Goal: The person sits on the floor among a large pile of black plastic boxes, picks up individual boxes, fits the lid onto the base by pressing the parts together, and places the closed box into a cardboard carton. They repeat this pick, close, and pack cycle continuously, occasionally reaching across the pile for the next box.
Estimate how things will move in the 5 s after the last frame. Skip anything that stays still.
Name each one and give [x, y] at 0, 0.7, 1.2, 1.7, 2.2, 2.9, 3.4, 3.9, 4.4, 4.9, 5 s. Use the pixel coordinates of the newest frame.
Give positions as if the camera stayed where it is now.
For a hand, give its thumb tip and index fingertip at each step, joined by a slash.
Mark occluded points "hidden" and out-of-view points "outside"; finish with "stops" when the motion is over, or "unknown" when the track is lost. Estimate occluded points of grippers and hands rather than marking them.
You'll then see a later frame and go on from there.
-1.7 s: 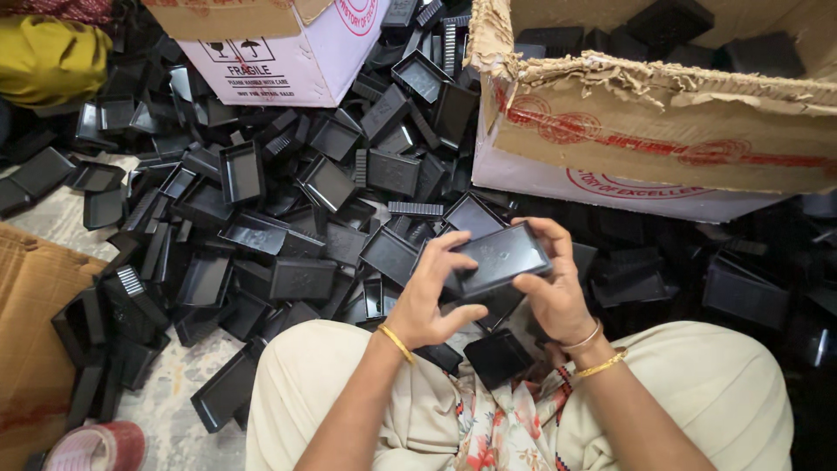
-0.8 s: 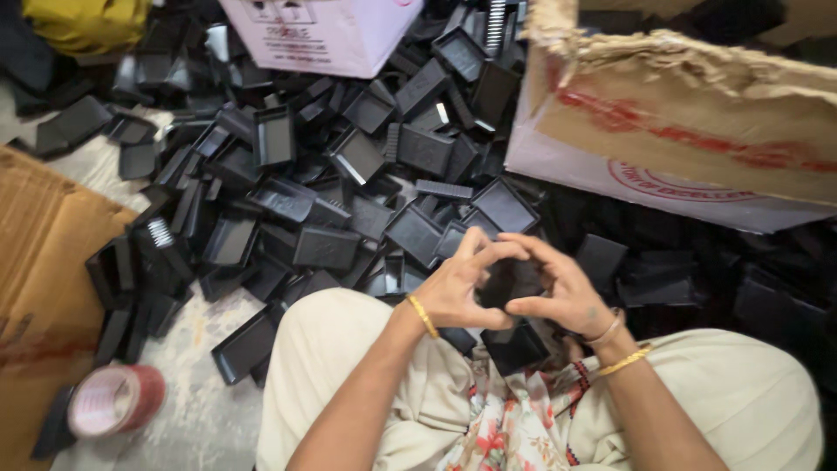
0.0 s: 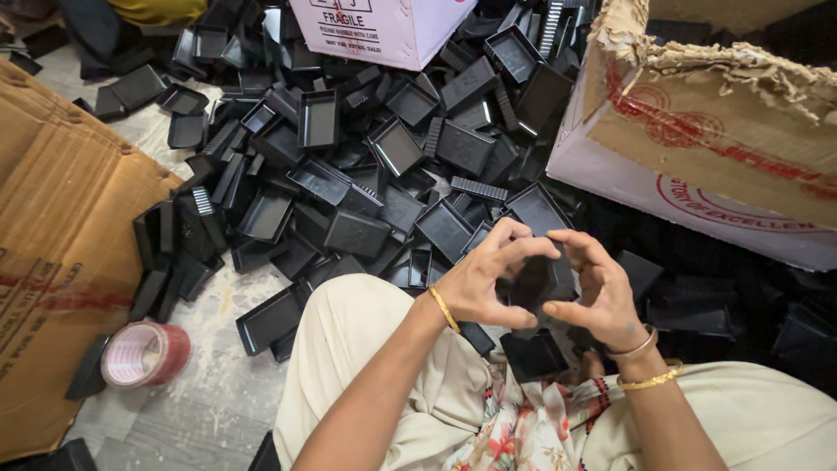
black ribbed plastic box base: [552, 283] hidden hidden [579, 247] [572, 263] [570, 286] [572, 294] [583, 278] [559, 285] [533, 288] [535, 290]
black plastic box lid: [530, 283] hidden hidden outside outside outside outside outside hidden hidden hidden
black embossed plastic lid: [265, 455] [265, 455] [265, 455] [313, 417] [395, 154] [411, 203] stops
black plastic box lid: [88, 368] [88, 368] [88, 368] [88, 368] [88, 368] [88, 368] [88, 368] [88, 368] [122, 339] [348, 233] [494, 292]
black plastic box half: hidden hidden hidden hidden [188, 271] [188, 271] [201, 266] [448, 190] hidden hidden hidden
left hand: [530, 325]/[554, 253] outside/[526, 418] [234, 366]/[220, 303] [319, 453]/[294, 383] [410, 195]/[375, 146] [185, 287]/[170, 277] [215, 283]/[178, 267] [419, 219]/[403, 170] [151, 335]/[109, 353] [333, 238]/[324, 219] [476, 271]/[481, 243]
right hand: [544, 311]/[554, 234] [514, 341]/[511, 277] [526, 290]/[527, 243] [575, 245]/[579, 216] [582, 254]/[590, 232] [571, 279]/[584, 250] [568, 283]/[584, 251] [581, 267]/[594, 242] [561, 281]/[563, 246] [558, 304]/[554, 240] [556, 311]/[546, 242]

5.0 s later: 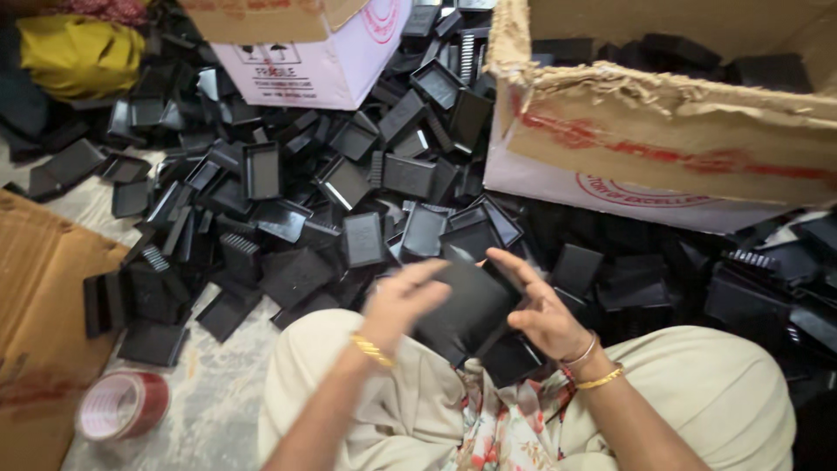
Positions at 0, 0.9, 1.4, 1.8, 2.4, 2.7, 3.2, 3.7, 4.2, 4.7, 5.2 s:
black ribbed plastic box base: [497, 298] [497, 278] [493, 276] [501, 273] [651, 137] [755, 42] hidden hidden hidden hidden hidden
black plastic box lid: [454, 309] [477, 269] [475, 272] [497, 266] [656, 125] [755, 37] hidden hidden hidden hidden hidden
black ribbed plastic box base: hidden hidden hidden hidden [473, 243] [466, 250] [592, 230] [512, 254] [503, 276] [512, 256] hidden
black plastic box lid: hidden hidden hidden hidden hidden hidden [491, 240] [489, 233] [482, 284] [512, 265] hidden
left hand: [436, 291]/[437, 263] [491, 320]/[483, 276] [488, 326]/[484, 281] [488, 299]/[474, 261] [423, 235]/[408, 220] [438, 262]/[421, 237] [475, 239]/[458, 224] [504, 269]/[483, 256] [505, 308]/[491, 260] [493, 287]/[483, 259] [416, 244]/[420, 235]
right hand: [514, 316]/[495, 252] [506, 306]/[502, 247] [496, 314]/[498, 251] [524, 273]/[515, 244] unknown

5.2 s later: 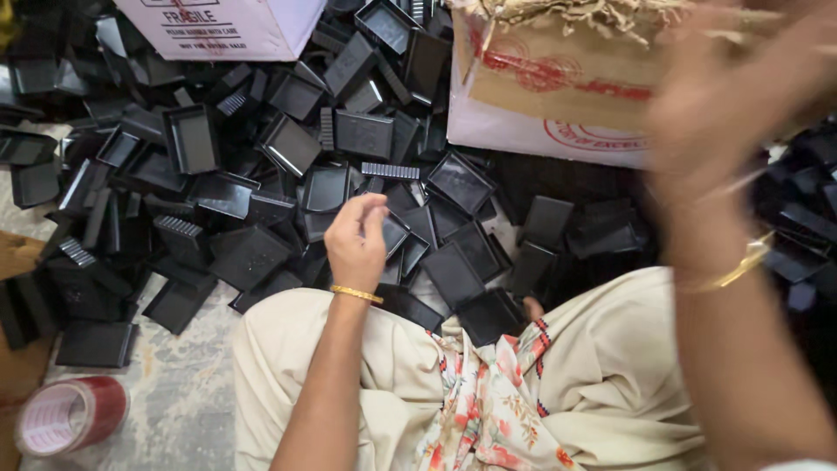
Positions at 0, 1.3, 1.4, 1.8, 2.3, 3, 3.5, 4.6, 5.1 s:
black embossed plastic lid: [327, 186] [327, 186] [327, 186] [327, 186] [327, 186] [332, 184] [334, 183] [418, 258] [437, 232]
black ribbed plastic box base: hidden [492, 221] [487, 225] [480, 233] [478, 217] hidden hidden hidden hidden
black plastic box lid: [387, 235] [464, 220] [467, 224] [464, 230] [481, 230] hidden hidden hidden hidden
black ribbed plastic box base: hidden hidden hidden hidden [484, 263] [469, 267] [465, 252] [471, 247] [464, 219]
left hand: [377, 208]/[380, 197] [484, 268]/[475, 227] [475, 268]/[467, 224] [467, 274]/[456, 215] [456, 252]/[451, 222] [357, 196]/[331, 178] [346, 216]/[321, 186] [424, 250]/[431, 220] [465, 265]/[444, 219]
right hand: [646, 67]/[703, 27] [492, 246]/[490, 188] [486, 257]/[481, 181] [483, 247]/[477, 185] [497, 221]/[491, 200] [459, 271]/[470, 231] [493, 275]/[479, 235] [506, 255]/[472, 188] [472, 257]/[461, 191]

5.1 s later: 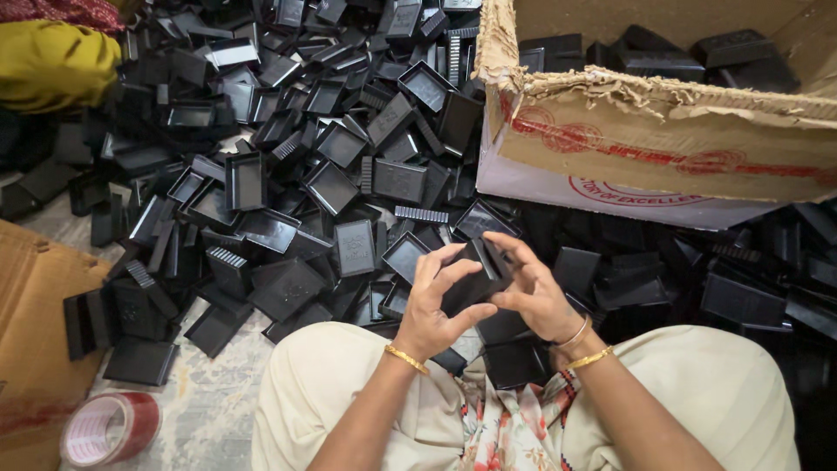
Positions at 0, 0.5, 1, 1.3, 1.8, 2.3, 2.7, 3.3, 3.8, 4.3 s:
black embossed plastic lid: [467, 279] [489, 248] [709, 16] hidden hidden hidden hidden hidden hidden hidden
black ribbed plastic box base: [492, 266] [502, 257] [718, 21] hidden hidden hidden hidden hidden hidden hidden
black ribbed plastic box base: [408, 258] [408, 258] [408, 258] [408, 258] [526, 249] [649, 212] outside outside outside [824, 160]
left hand: [491, 311]/[472, 264] [479, 291]/[463, 251] [379, 228]/[375, 219] [390, 226]/[389, 221] [403, 241]/[397, 239] [457, 269]/[456, 265] [511, 341]/[515, 288] [494, 294]/[490, 264] [517, 251]/[502, 229] [500, 232]/[495, 211]
right hand: [498, 303]/[489, 238] [526, 253]/[522, 213] [690, 89]/[770, 43] [446, 276]/[460, 249] [520, 271]/[536, 247] [601, 237]/[648, 198] [732, 225]/[808, 212] [794, 239]/outside [721, 237]/[791, 225] [669, 245]/[763, 221]

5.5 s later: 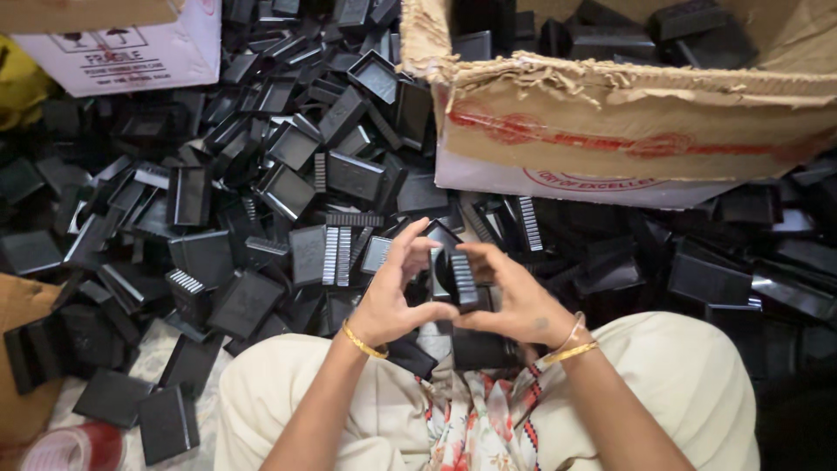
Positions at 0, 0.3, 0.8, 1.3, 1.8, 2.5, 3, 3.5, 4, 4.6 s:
black ribbed plastic box base: [462, 277] [468, 276] [485, 265] hidden hidden hidden hidden hidden hidden hidden
black plastic box lid: [441, 268] [444, 276] [477, 251] hidden hidden hidden hidden hidden hidden hidden
black ribbed plastic box base: hidden [385, 257] [385, 257] [385, 257] [408, 251] [447, 268] [455, 262] [461, 264] hidden hidden
black plastic box lid: hidden hidden hidden hidden [285, 239] [401, 235] [436, 269] [456, 255] hidden hidden
black ribbed plastic box base: hidden hidden hidden hidden hidden hidden hidden hidden [392, 301] [427, 290]
black plastic box half: [166, 424] [166, 424] [166, 424] [166, 424] [166, 424] [166, 424] [166, 424] [166, 424] [166, 424] [276, 283]
left hand: [455, 321]/[431, 223] [466, 322]/[427, 234] [457, 304]/[444, 251] [280, 235]/[280, 224] [290, 265]/[289, 246] [387, 244]/[371, 210] [453, 307]/[437, 261] [452, 297]/[435, 251] [217, 341]/[194, 331] [301, 310]/[249, 302]
right hand: [462, 325]/[455, 253] [462, 317]/[462, 247] [493, 271]/[496, 217] [540, 121]/[564, 79] [437, 282]/[438, 250] [445, 290]/[452, 209] [467, 308]/[469, 222] [482, 272]/[482, 223] [537, 138]/[549, 98] [448, 308]/[438, 282]

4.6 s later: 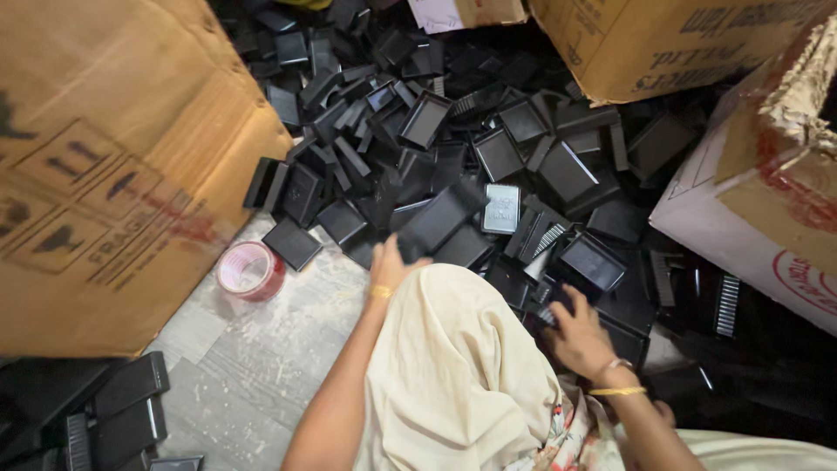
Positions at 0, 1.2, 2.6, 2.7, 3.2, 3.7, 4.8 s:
black ribbed plastic box base: [549, 309] [611, 348] [609, 319] [607, 320] [634, 305] hidden hidden
black plastic box lid: hidden [362, 227] [567, 314] [566, 314] [615, 313] hidden hidden
black plastic box lid: hidden hidden [416, 244] [416, 244] [416, 244] [393, 235] [550, 219]
black plastic box half: [425, 229] [469, 218] stops
left hand: [429, 262]/[391, 231] [381, 236]/[370, 218] [598, 359]/[566, 262] [606, 358]/[566, 257] [578, 328]/[589, 290] [401, 263]/[382, 223] [542, 245]/[520, 212]
right hand: [553, 336]/[555, 307] [577, 355]/[564, 342] [557, 355]/[588, 285] [553, 354]/[584, 286] [640, 317]/[647, 278] [710, 285]/[726, 286] outside

